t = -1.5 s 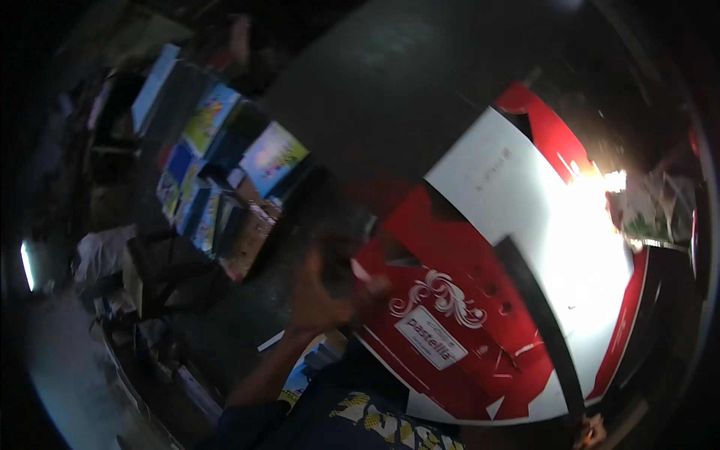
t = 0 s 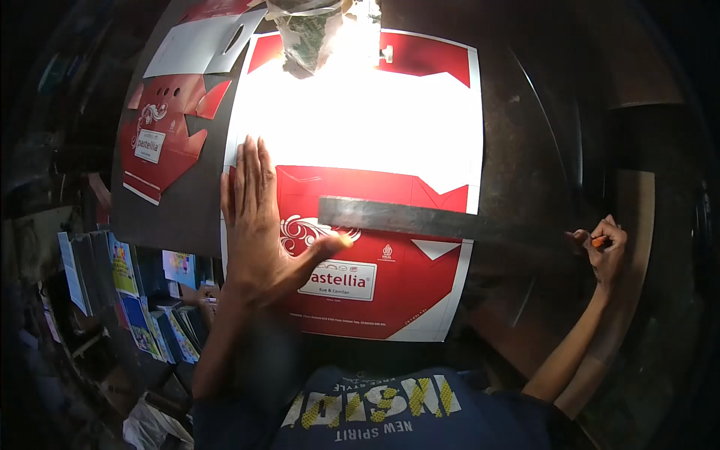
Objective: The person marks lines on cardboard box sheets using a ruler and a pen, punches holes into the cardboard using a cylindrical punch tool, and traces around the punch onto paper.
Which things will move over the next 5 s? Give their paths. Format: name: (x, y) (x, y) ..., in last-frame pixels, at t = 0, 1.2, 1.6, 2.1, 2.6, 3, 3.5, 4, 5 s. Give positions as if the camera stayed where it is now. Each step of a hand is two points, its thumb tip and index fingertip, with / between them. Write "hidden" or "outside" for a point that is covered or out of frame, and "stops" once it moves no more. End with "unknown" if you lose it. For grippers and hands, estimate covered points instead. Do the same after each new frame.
red and white printed cardboard sheet: (354, 174) (366, 172) (366, 172) (366, 173) (366, 172) (358, 174) (341, 167) stops
steel ruler: (450, 224) (411, 240) (408, 239) (410, 239) (409, 239) (406, 239) (385, 236) stops
orange and white pen: (596, 241) (537, 278) (534, 275) (535, 274) (535, 274) (532, 268) (459, 202) (450, 191) (451, 200)
left hand: (349, 245)/(259, 145) (349, 248)/(363, 220) (350, 247)/(363, 218) (351, 251)/(361, 224) (354, 250)/(362, 223) (346, 255)/(358, 227) stops
right hand: (576, 233)/(595, 242) (496, 254)/(512, 226) (495, 253)/(511, 225) (500, 251)/(512, 227) (497, 254)/(512, 226) (497, 249)/(511, 224) (409, 222)/(429, 202) (399, 218)/(415, 197) (393, 220)/(397, 205)

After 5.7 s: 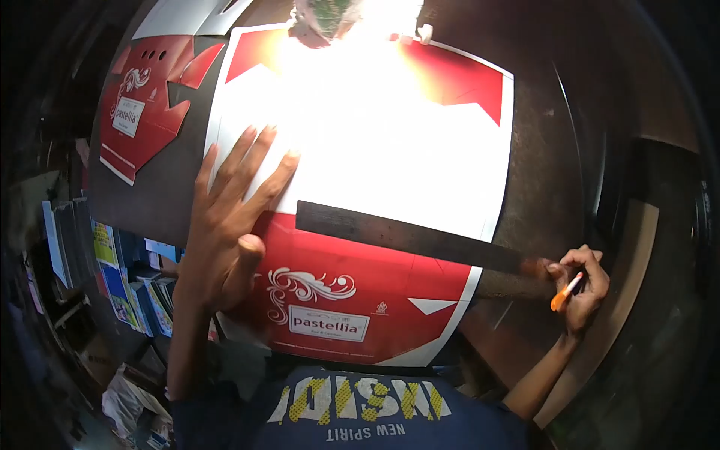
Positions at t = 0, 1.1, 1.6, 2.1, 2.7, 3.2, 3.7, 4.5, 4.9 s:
red and white printed cardboard sheet: (354, 197) (366, 180) (369, 183) (362, 183) (351, 179) (353, 182) (355, 184) (363, 178) (358, 198)
steel ruler: (433, 243) (418, 241) (421, 242) (407, 237) (398, 233) (396, 235) (410, 236) (570, 166) (616, 190)
orange and white pen: (568, 289) (554, 305) (555, 306) (548, 238) (488, 191) (490, 196) (581, 208) (599, 252) (608, 316)
left hand: (285, 251)/(291, 159) (331, 240)/(344, 216) (334, 241)/(348, 215) (342, 241)/(352, 215) (349, 245)/(356, 216) (350, 244)/(359, 217) (343, 252)/(360, 221) (309, 212)/(293, 150) (312, 215)/(273, 150)
right hand: (548, 264)/(565, 262) (518, 270)/(540, 245) (520, 270)/(541, 246) (614, 260)/(546, 226) (407, 219)/(432, 192) (411, 219)/(437, 196) (585, 200)/(560, 194) (581, 242)/(588, 249) (618, 303)/(632, 289)

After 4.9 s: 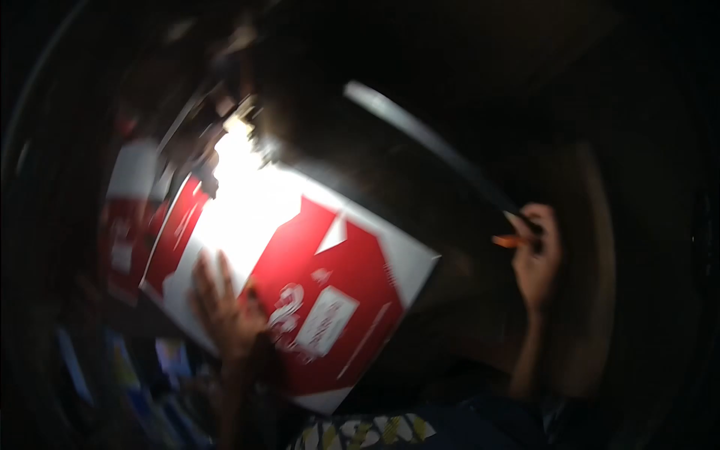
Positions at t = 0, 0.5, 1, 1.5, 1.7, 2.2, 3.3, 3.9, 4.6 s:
red and white printed cardboard sheet: (276, 264) (258, 267) (264, 263) (260, 260) (260, 259) (264, 259) (246, 258) (246, 261) (254, 266)
steel ruler: (444, 152) (298, 270) (290, 278) (290, 276) (290, 274) (292, 277) (283, 274) (281, 274) (292, 290)
orange and white pen: (515, 241) (410, 341) (394, 345) (397, 346) (395, 345) (399, 348) (323, 234) (310, 233) (375, 246)
left hand: (252, 283)/(219, 253) (258, 276)/(203, 240) (296, 288)/(236, 249) (298, 287)/(238, 248) (298, 286)/(237, 248) (298, 288)/(236, 247) (294, 284)/(236, 246) (295, 286)/(236, 245) (295, 305)/(236, 265)
right hand: (519, 224)/(520, 204) (390, 327)/(382, 299) (379, 334)/(375, 305) (379, 333)/(383, 307) (376, 331)/(381, 305) (376, 336)/(380, 308) (305, 258)/(294, 240) (286, 253)/(280, 242) (357, 250)/(334, 240)

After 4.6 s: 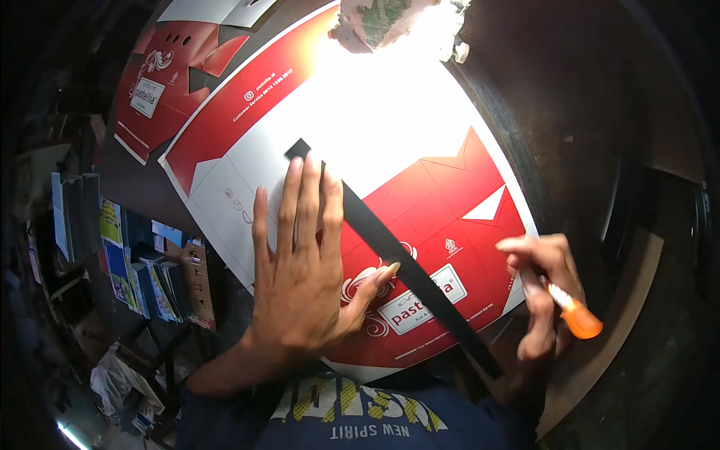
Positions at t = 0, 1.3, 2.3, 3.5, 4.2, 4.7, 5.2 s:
red and white printed cardboard sheet: (354, 191) (370, 190) (375, 176) (361, 173) (347, 171) (366, 184) (382, 186)
steel ruler: (396, 256) (457, 252) (403, 228) (408, 231) (399, 218) (398, 260) (573, 184)
orange and white pen: (559, 297) (489, 394) (473, 389) (545, 268) (490, 211) (531, 328) (580, 318)
left hand: (383, 271)/(327, 178) (407, 276)/(362, 124) (409, 261)/(359, 144) (408, 258)/(357, 143) (408, 257)/(357, 142) (391, 299)/(345, 193) (343, 269)/(248, 167)
right hand: (530, 278)/(510, 243) (469, 349)/(496, 322) (448, 341)/(468, 319) (576, 275)/(516, 246) (432, 200)/(443, 186) (511, 333)/(512, 297) (572, 300)/(585, 284)

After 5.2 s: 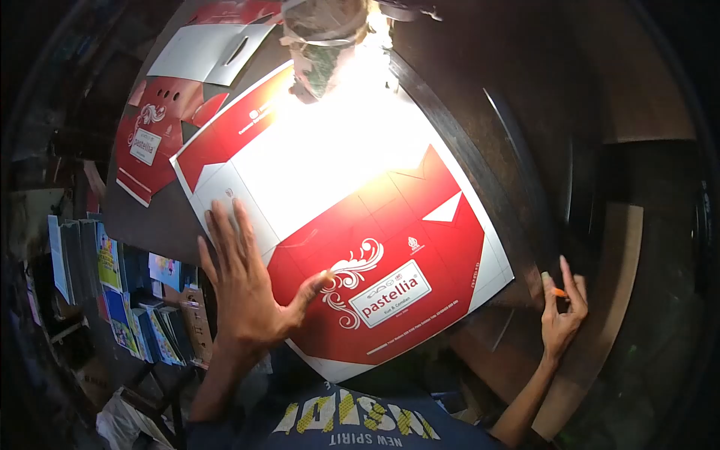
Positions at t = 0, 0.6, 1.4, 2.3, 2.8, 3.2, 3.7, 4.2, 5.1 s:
red and white printed cardboard sheet: (343, 202) (384, 205) (402, 235) (400, 209) (401, 208) (401, 208) (408, 209) stops
steel ruler: (525, 174) (570, 182) (450, 234) (405, 248) (414, 259) (408, 248) stops
orange and white pen: (559, 294) (610, 311) (581, 276) (515, 303) (515, 303) (518, 302) (487, 216) stops
left hand: (323, 277)/(240, 200) (329, 287)/(303, 158) (344, 276)/(312, 154) (343, 252)/(360, 230) unknown
right hand: (547, 279)/(557, 262) (605, 285)/(603, 288) (563, 260)/(574, 270) (483, 272)/(501, 248) (483, 273)/(499, 251) (486, 273)/(502, 249) (439, 227)/(458, 209) (425, 229)/(442, 214) (430, 232)/(442, 216)

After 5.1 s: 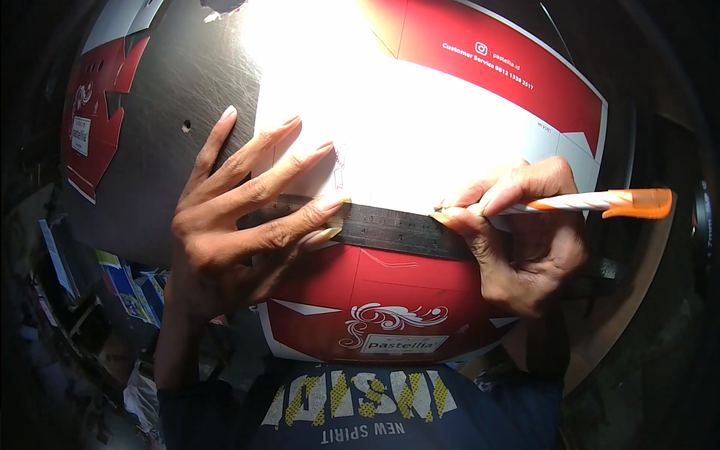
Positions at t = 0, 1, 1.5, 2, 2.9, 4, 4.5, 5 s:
red and white printed cardboard sheet: (422, 174) (382, 111) (383, 95) (374, 93) (436, 110) (370, 95) (381, 99) (381, 99)
steel ruler: (428, 234) (507, 72) (401, 195) (400, 202) (456, 204) (402, 198) (417, 201) (405, 200)
orange and white pen: (557, 204) (622, 274) (587, 239) (565, 281) (568, 283) (567, 280) (650, 266) (532, 129)
left hand: (316, 235)/(336, 208) (262, 180)/(211, 16) (278, 215)/(293, 176) (289, 230)/(299, 194) (293, 223)/(307, 189) (292, 224)/(301, 186) (298, 220)/(308, 187) unknown
right hand: (458, 216)/(486, 202) (614, 236)/(620, 242) (537, 198)/(572, 191) (514, 228)/(548, 191) (540, 224)/(552, 205) (528, 221)/(554, 192) (657, 261)/(644, 198) (423, 179)/(437, 138)

